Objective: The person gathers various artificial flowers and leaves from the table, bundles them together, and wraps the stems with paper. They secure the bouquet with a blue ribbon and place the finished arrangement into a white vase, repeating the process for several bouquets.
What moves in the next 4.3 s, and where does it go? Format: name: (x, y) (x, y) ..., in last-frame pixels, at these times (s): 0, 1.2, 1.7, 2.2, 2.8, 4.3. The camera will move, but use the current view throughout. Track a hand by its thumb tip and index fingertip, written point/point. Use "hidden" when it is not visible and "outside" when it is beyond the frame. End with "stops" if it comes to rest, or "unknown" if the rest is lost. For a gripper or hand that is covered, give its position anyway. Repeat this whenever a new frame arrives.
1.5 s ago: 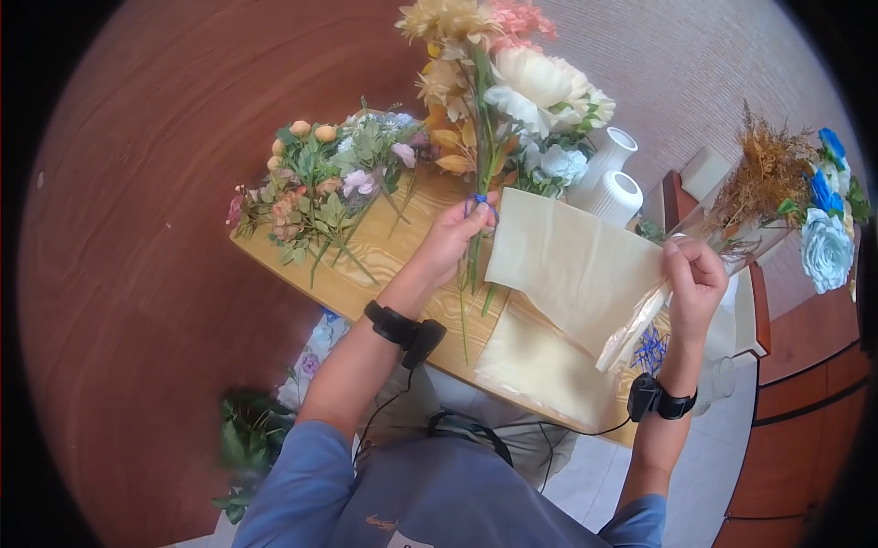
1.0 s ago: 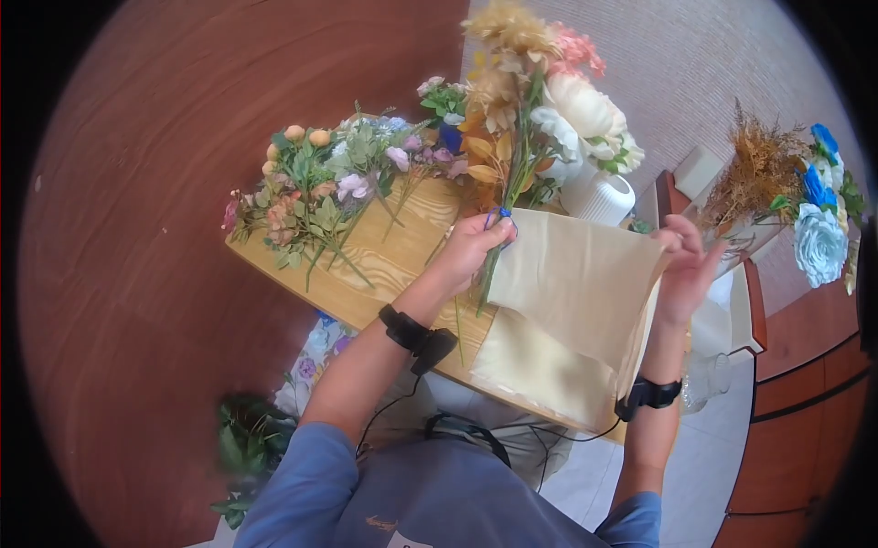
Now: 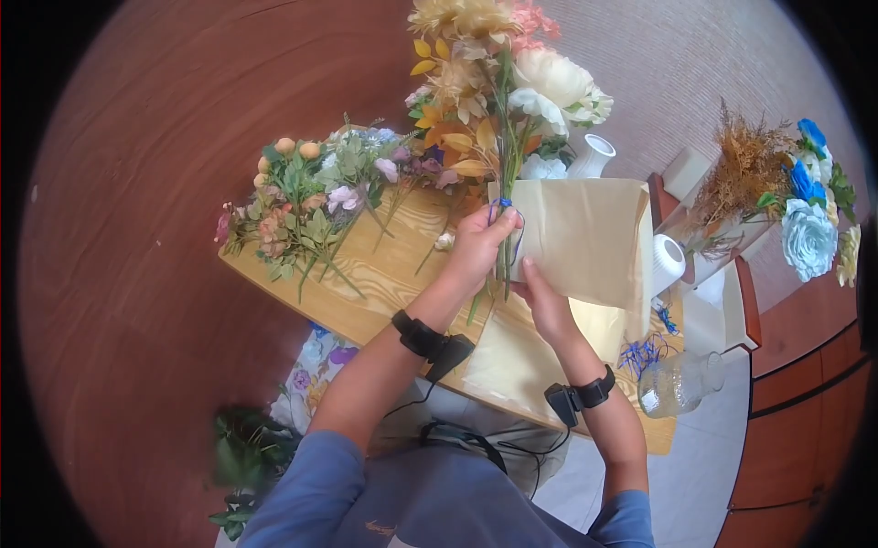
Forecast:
mixed artificial flower bouquet: (503, 96) (503, 98) (510, 99) (508, 93) (512, 97) (448, 116)
cream wrapping paper sheet: (579, 244) (601, 256) (603, 264) (616, 262) (620, 262) (604, 224)
left hand: (511, 212)/(517, 224) (520, 216)/(526, 225) (527, 220)/(531, 228) (508, 200)/(511, 197) (503, 200)/(523, 213) (535, 204)/(536, 201)
right hand: (528, 258)/(511, 249) (504, 277)/(505, 254) (503, 264)/(490, 283) (519, 252)/(515, 279) (526, 254)/(517, 277) (558, 258)/(549, 249)

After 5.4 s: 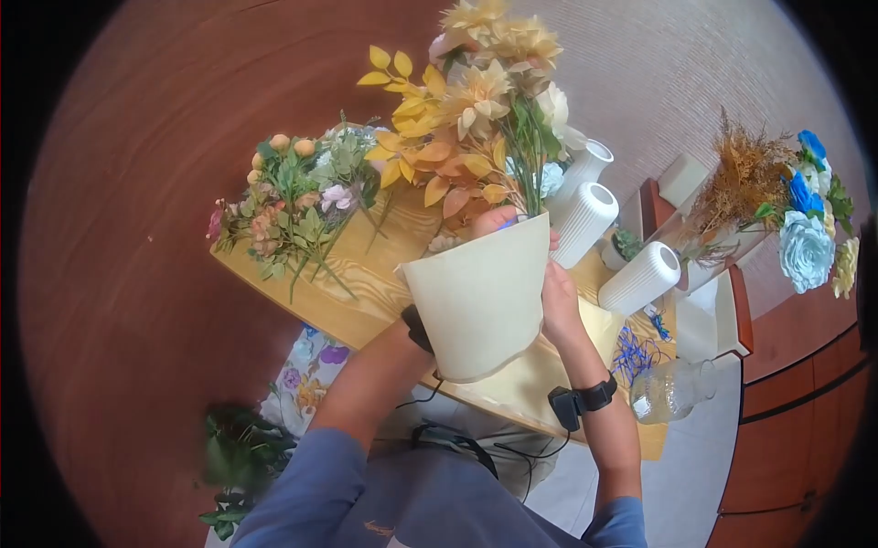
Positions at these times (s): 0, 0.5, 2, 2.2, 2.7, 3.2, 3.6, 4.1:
mixed artificial flower bouquet: (487, 110) (490, 109) (444, 110) (438, 122) (378, 134) (358, 153) (361, 150) (367, 150)
cream wrapping paper sheet: (483, 295) (483, 306) (521, 265) (524, 268) (508, 264) (502, 260) (503, 267) (509, 273)
left hand: (539, 222)/(544, 225) (538, 220)/(547, 225) (516, 227)/(503, 230) (522, 232)/(507, 226) (511, 216)/(506, 209) (504, 218)/(502, 212) (497, 231)/(498, 225) (506, 233)/(500, 227)
right hand: (545, 256)/(520, 260) (548, 262)/(528, 262) (546, 253)/(539, 254) (539, 251)/(548, 258) (523, 241)/(541, 245) (521, 242)/(545, 234) (511, 251)/(539, 252) (514, 255)/(530, 262)

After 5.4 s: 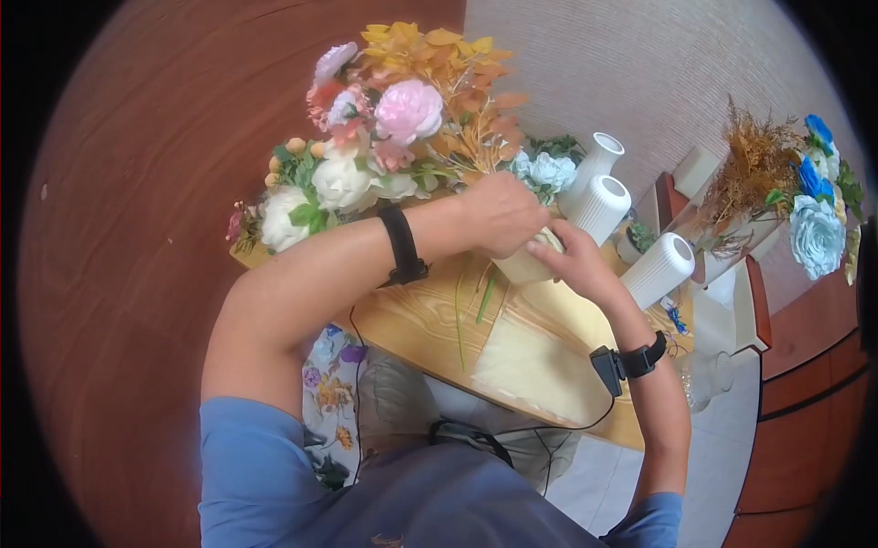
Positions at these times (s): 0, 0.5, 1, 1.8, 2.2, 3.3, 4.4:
mixed artificial flower bouquet: (398, 130) (379, 127) (462, 57) (430, 45) (452, 58) (447, 51) (472, 69)
cream wrapping paper sheet: (530, 258) (533, 237) (549, 211) (556, 184) (544, 208) (511, 222) (505, 246)
left hand: (523, 231)/(518, 219) (512, 226)/(509, 222) (548, 224)/(554, 212) (518, 166)/(524, 168) (500, 175)/(511, 172) (485, 185)/(492, 177) (515, 187)/(537, 207)
right hand: (531, 244)/(534, 248) (530, 239)/(548, 237) (543, 225)/(550, 222) (520, 222)/(544, 226) (583, 203)/(577, 201) (556, 224)/(550, 226) (541, 219)/(522, 229)

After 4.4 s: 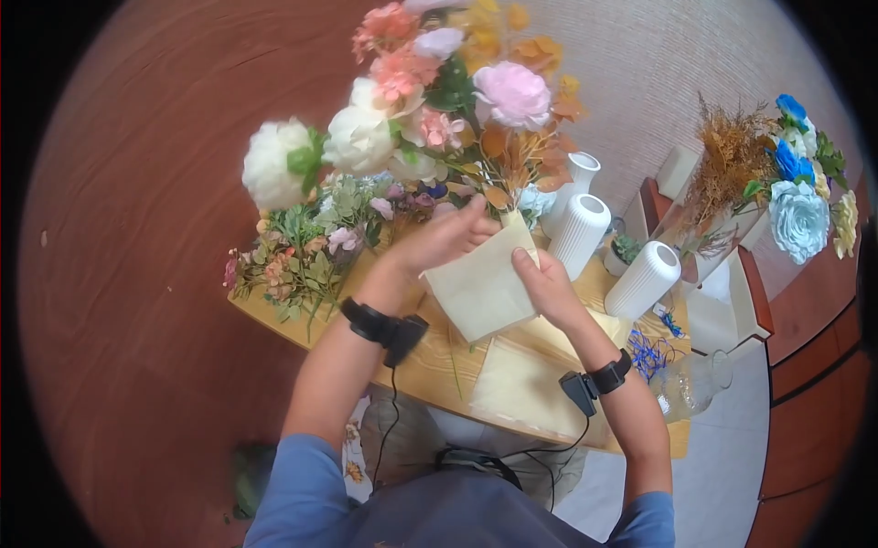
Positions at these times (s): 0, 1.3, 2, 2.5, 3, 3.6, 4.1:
mixed artificial flower bouquet: (439, 110) (361, 170) (397, 115) (384, 163) (382, 158) (407, 141) (396, 159)
cream wrapping paper sheet: (487, 278) (528, 281) (527, 271) (520, 264) (527, 258) (537, 259) (526, 267)
left hand: (488, 222)/(513, 238) (498, 255)/(495, 252) (511, 242)/(507, 240) (490, 259)/(492, 252) (496, 245)/(497, 242) (517, 239)/(512, 236) (515, 250)/(513, 247)
right hand: (518, 248)/(502, 260) (504, 266)/(499, 255) (512, 267)/(514, 261) (507, 268)/(514, 256) (522, 260)/(533, 257) (520, 255)/(530, 246) (520, 267)/(534, 254)

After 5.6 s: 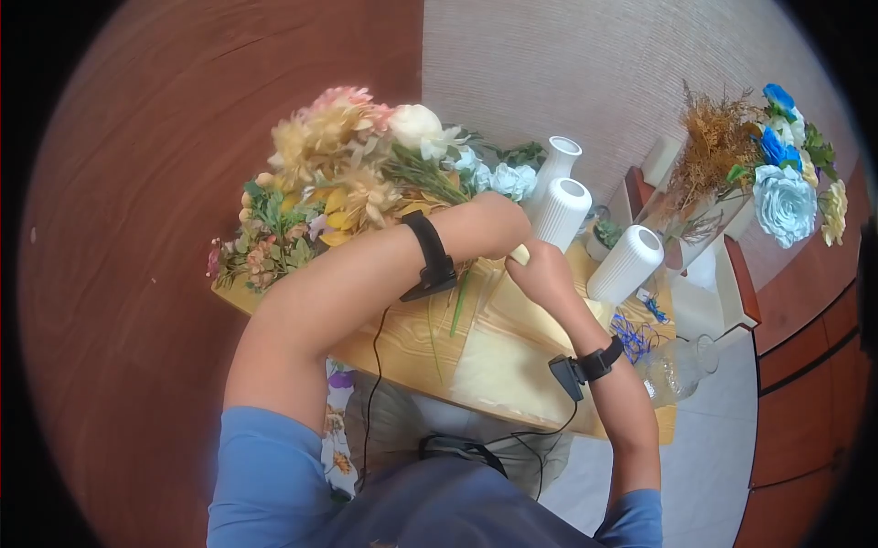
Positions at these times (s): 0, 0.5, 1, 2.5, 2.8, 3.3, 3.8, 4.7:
mixed artificial flower bouquet: (368, 162) (399, 133) (465, 94) (427, 139) (437, 141) (495, 122) (566, 103) (554, 117)
cream wrapping paper sheet: (520, 255) (526, 250) (527, 232) (469, 243) (474, 243) (482, 247) (497, 252) (494, 253)
blue ribbon piece: hidden hidden hidden (638, 332) (667, 293) (623, 269) (558, 249) (505, 290)
left hand: (492, 247)/(492, 244) (508, 233)/(504, 230) (521, 240)/(522, 225) (463, 224)/(478, 226) (470, 227)/(483, 228) (479, 229)/(494, 231) (497, 242)/(513, 249) (497, 260)/(505, 255)
right hand: (513, 259)/(517, 248) (513, 249)/(518, 241) (512, 261)/(523, 271) (646, 323)/(649, 320) (670, 291)/(673, 284) (648, 249)/(642, 242) (559, 254)/(547, 224) (494, 243)/(490, 243)

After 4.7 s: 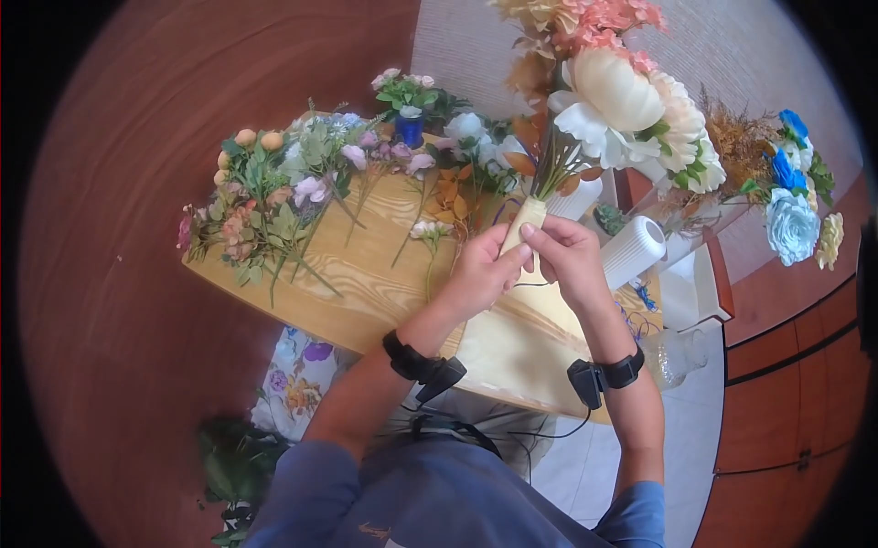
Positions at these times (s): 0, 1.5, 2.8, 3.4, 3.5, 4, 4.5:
mixed artificial flower bouquet: (604, 103) (585, 93) (592, 110) (580, 106) (589, 109) (622, 126) (634, 142)
cream wrapping paper sheet: (521, 236) (511, 240) (516, 247) (509, 245) (514, 248) (528, 262) (537, 269)
blue ribbon piece: (535, 278) (546, 267) (539, 249) (549, 268) (546, 264) (554, 283) (554, 287)
left hand: (525, 244)/(532, 239) (508, 234)/(538, 239) (516, 244)/(536, 253) (507, 241)/(528, 251) (509, 242)/(530, 253) (527, 258)/(539, 275) (533, 269)/(545, 288)
right hand: (529, 227)/(521, 226) (561, 237)/(554, 220) (554, 222)/(542, 222) (561, 245)/(559, 248) (553, 255)/(552, 257) (543, 256)/(539, 261) (539, 257)/(532, 259)

